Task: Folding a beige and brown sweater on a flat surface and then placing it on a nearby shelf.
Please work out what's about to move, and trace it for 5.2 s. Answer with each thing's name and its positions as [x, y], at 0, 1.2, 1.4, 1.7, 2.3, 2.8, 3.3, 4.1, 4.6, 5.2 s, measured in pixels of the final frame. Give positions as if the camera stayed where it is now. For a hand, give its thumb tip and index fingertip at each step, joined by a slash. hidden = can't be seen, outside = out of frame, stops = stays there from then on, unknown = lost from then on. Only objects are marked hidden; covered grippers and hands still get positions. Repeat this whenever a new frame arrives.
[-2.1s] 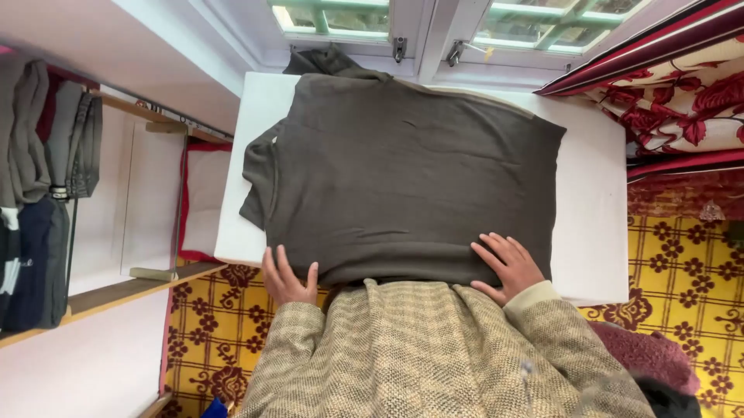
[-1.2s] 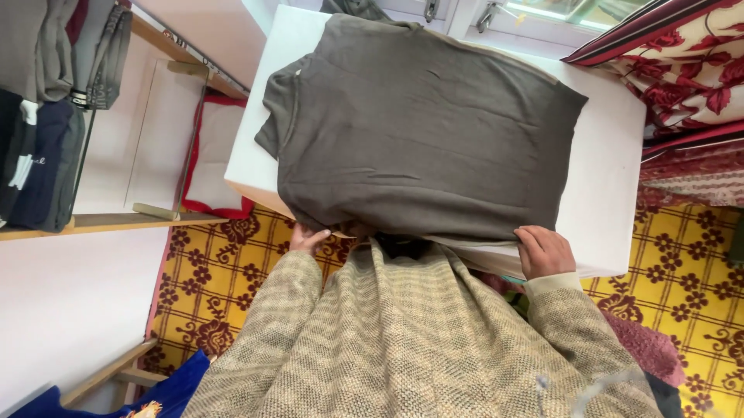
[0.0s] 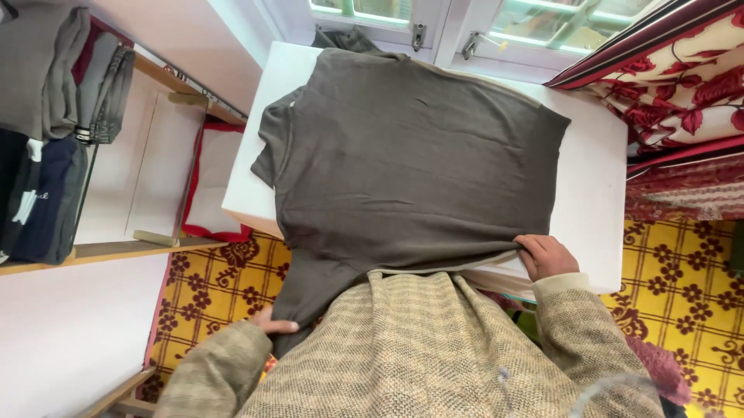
beige and brown sweater: [409, 165] [416, 143] [414, 141] [414, 137] [414, 135] [413, 143] stops
left hand: [308, 328]/[293, 306] [264, 74]/[260, 61] [309, 154]/[298, 139] [302, 154]/[299, 152] [295, 163]/[291, 161] [284, 200]/[278, 184] [282, 196]/[278, 190] [288, 191]/[280, 201] [283, 194]/[277, 193] [386, 210]/[387, 193]
right hand: [520, 251]/[518, 238] [517, 237]/[521, 219] [518, 248]/[528, 218] [551, 207]/[554, 198] [553, 204]/[582, 185] [551, 228]/[557, 220] [554, 236]/[560, 233] [558, 232]/[558, 238] [552, 240]/[558, 243] [506, 196]/[520, 182]

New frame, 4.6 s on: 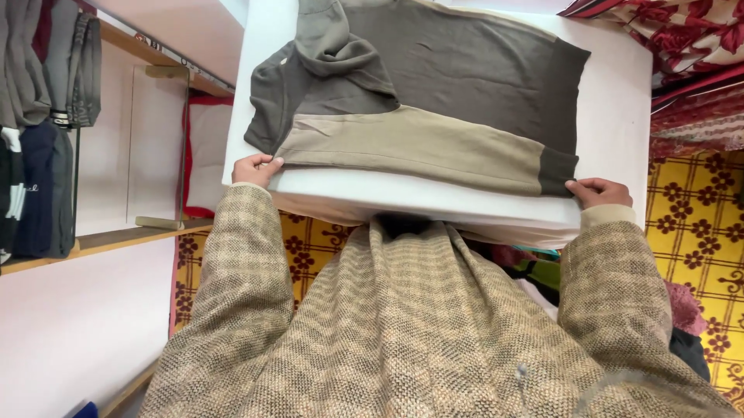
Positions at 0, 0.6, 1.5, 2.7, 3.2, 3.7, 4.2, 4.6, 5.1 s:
left hand: [281, 161]/[274, 161] [392, 168]/[392, 149] [407, 151]/[412, 132] [330, 149]/[319, 117] [335, 166]/[334, 137] [405, 141]/[415, 124] [320, 145]/[311, 115] [421, 169]/[425, 131] [293, 49]/[279, 57]
right hand: [568, 183]/[574, 186] [517, 141]/[532, 124] [449, 142]/[451, 117] [530, 166]/[546, 138] [549, 140]/[564, 135] [442, 143]/[446, 114] [539, 161]/[559, 133] [420, 166]/[424, 128] [502, 165]/[515, 134]

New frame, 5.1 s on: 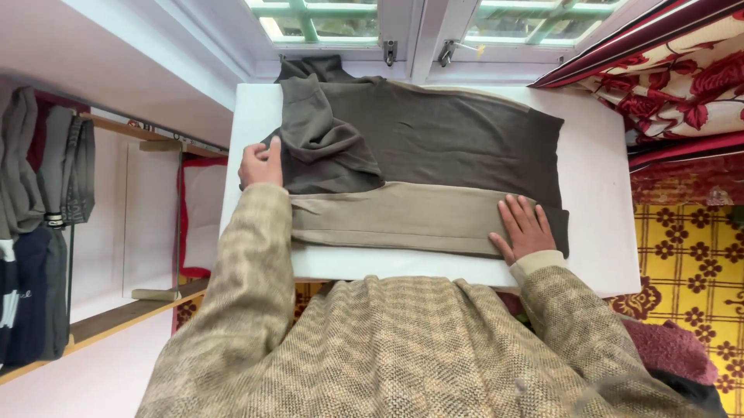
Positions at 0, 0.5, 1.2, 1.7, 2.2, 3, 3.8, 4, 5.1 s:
left hand: [279, 141]/[266, 148] [406, 195]/[409, 177] [314, 203]/[308, 183] [315, 192]/[314, 165] [303, 179]/[304, 174] [296, 229]/[300, 227] [288, 231]/[294, 221] [283, 227]/[287, 221] [281, 220]/[288, 212]
right hand: [489, 236]/[499, 204] [481, 203]/[480, 179] [443, 214]/[442, 208] [556, 196]/[557, 173] [521, 178]/[518, 174] [548, 239]/[542, 231] [542, 230]/[545, 220] [519, 225]/[525, 212] [548, 229]/[565, 202]

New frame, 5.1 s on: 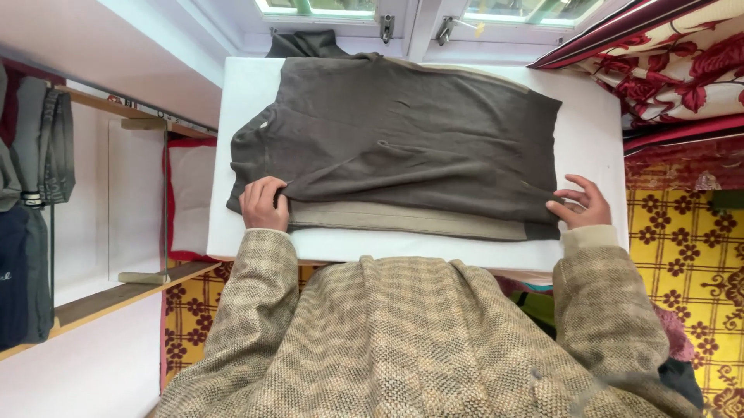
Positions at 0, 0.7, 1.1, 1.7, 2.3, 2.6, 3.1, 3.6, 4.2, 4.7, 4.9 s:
left hand: [277, 195]/[284, 187] [283, 206]/[286, 202] [294, 204]/[306, 193] [287, 191]/[293, 186] [286, 177]/[283, 165] [287, 206]/[270, 196] [277, 207]/[268, 204] [282, 202]/[272, 192] [324, 227]/[330, 208] [360, 213]/[364, 206] [413, 189]/[420, 170]
right hand: [549, 204]/[567, 178] [564, 204]/[571, 192] [553, 199]/[564, 178] [546, 207]/[544, 195] [562, 162]/[567, 143] [546, 211]/[559, 195] [557, 209]/[568, 209] [551, 185]/[562, 170] [513, 240]/[524, 212] [469, 219]/[476, 191] [420, 201]/[421, 171]

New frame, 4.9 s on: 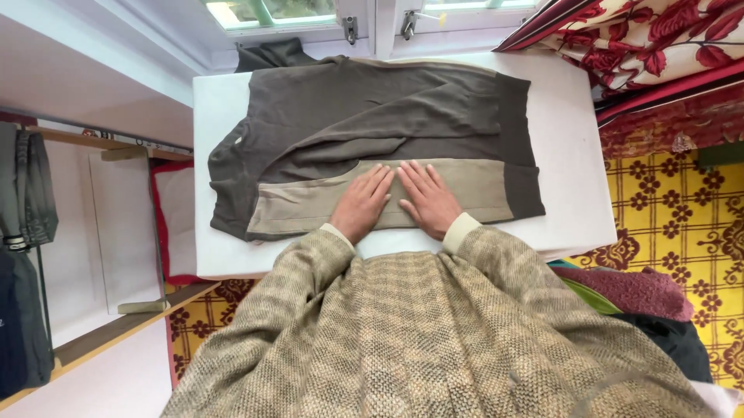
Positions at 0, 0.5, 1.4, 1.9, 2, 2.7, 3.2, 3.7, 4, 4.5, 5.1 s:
left hand: [389, 191]/[393, 172] [287, 208]/[270, 182] [271, 213]/[274, 209] [270, 230]/[272, 230] [271, 233]/[273, 233] [386, 193]/[387, 167] [357, 220]/[345, 182] [313, 237]/[296, 204] [283, 208]/[266, 201] [271, 198]/[263, 202] [311, 239]/[309, 211]
right hand: [398, 201]/[396, 171] [510, 175]/[519, 147] [521, 178]/[518, 177] [530, 209]/[525, 206] [527, 213]/[521, 211] [404, 200]/[406, 167] [443, 195]/[460, 159] [495, 205]/[509, 172] [483, 210]/[498, 178] [486, 207]/[501, 176] [485, 236]/[485, 194]

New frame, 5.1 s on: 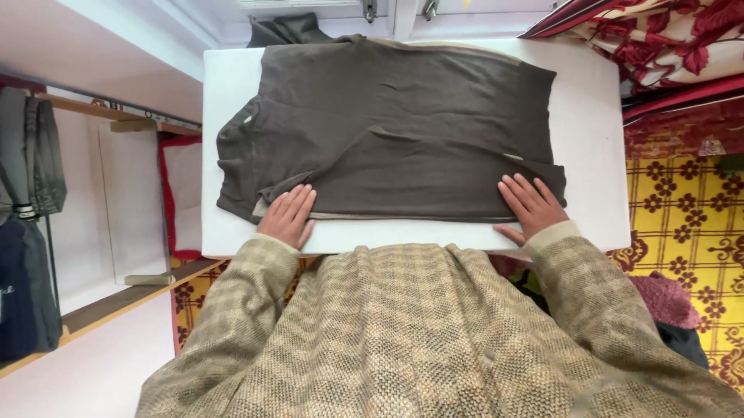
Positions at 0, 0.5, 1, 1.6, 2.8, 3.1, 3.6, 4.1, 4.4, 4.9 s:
beige and brown sweater: [387, 131] [389, 135] [391, 159] [396, 165] [400, 155] [399, 150] [412, 142] [404, 143] [397, 149] [396, 173]
left hand: [316, 221]/[316, 193] [289, 220]/[291, 212] [287, 249]/[290, 241] [348, 267]/[344, 241] [370, 76]/[376, 59] [372, 55]/[367, 55] [319, 71]/[318, 60] [241, 27]/[236, 28] [199, 81]/[220, 74] [322, 202]/[284, 173]
right hand: [493, 229]/[497, 186] [526, 216]/[518, 202] [533, 242]/[522, 230] [491, 259]/[500, 220] [516, 85]/[521, 78] [527, 71]/[527, 67] [555, 68]/[555, 66] [543, 84]/[544, 82] stops

